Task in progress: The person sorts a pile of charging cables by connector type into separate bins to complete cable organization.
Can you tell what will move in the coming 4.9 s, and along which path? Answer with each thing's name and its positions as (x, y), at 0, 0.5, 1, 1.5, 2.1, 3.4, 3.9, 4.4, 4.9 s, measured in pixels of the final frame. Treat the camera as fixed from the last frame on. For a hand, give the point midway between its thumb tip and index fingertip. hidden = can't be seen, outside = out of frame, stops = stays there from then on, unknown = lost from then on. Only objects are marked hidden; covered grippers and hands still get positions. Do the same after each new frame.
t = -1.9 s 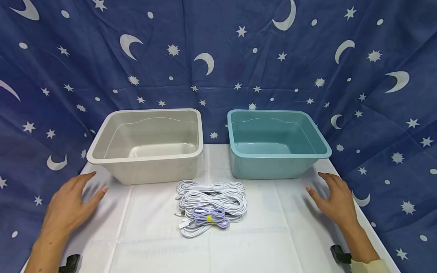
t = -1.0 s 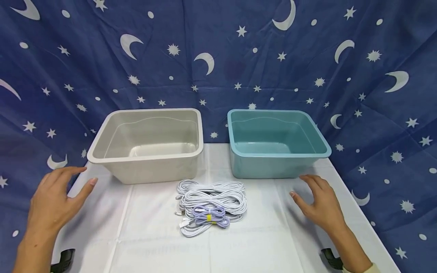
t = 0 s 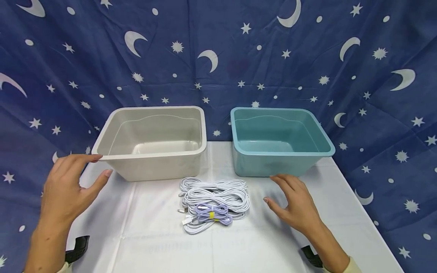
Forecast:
small coiled purple cable: (212, 209) (212, 209) (212, 209) (212, 209) (211, 209) (207, 195) (199, 178) (190, 162) (184, 147)
left hand: (104, 164) (126, 161) (136, 161) stops
right hand: (267, 188) (247, 191) (228, 195) (213, 204) (210, 208) (207, 194) (199, 179) (192, 162) (185, 146)

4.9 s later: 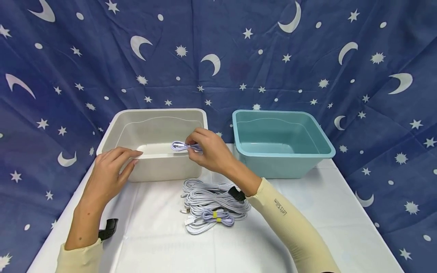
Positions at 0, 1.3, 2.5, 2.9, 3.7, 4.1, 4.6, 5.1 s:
right hand: (188, 147) (181, 143) (196, 166) (200, 174) (207, 191) (211, 201) (211, 216) (212, 215)

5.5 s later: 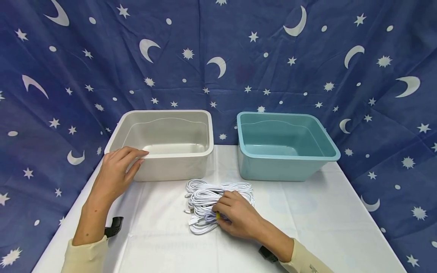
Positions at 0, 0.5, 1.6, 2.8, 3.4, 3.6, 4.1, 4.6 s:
purple cable with yellow tie: (218, 216) (218, 216) (213, 209) (207, 186) (206, 174) (205, 175) (205, 176) (202, 166)
purple cable with yellow tie: hidden hidden (214, 213) (208, 192) (206, 180) (206, 181) (203, 192) (199, 189)
right hand: (214, 215) (214, 215) (209, 207) (204, 184) (202, 172) (202, 173) (201, 175) (198, 166)

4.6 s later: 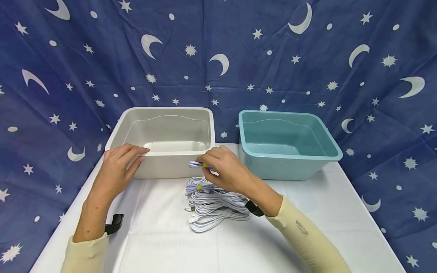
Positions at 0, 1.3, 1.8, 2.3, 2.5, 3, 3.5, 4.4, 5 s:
purple cable with yellow tie: (204, 165) (191, 138) hidden hidden hidden hidden hidden hidden hidden
right hand: (199, 165) (186, 138) (183, 138) (188, 141) (190, 144) (193, 155) (194, 168) (200, 181) (201, 189)

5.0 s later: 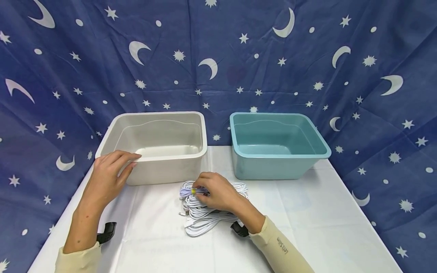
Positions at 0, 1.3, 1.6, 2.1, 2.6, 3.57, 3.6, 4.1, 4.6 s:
purple cable with yellow tie: (195, 192) (193, 190) (192, 190) (190, 187) (187, 183) (181, 162) (181, 161) (177, 152) (177, 147)
right hand: (194, 192) (195, 189) (193, 188) (192, 185) (190, 182) (185, 161) (185, 160) (182, 151) (181, 147)

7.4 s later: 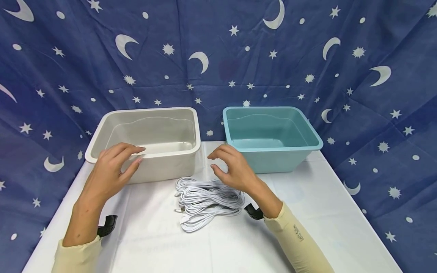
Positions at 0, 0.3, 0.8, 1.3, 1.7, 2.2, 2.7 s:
left hand: (142, 156) (159, 152) (191, 149) (219, 148) (233, 150) (237, 151) (237, 150)
right hand: (210, 163) (212, 167) (214, 177) (212, 191) stops

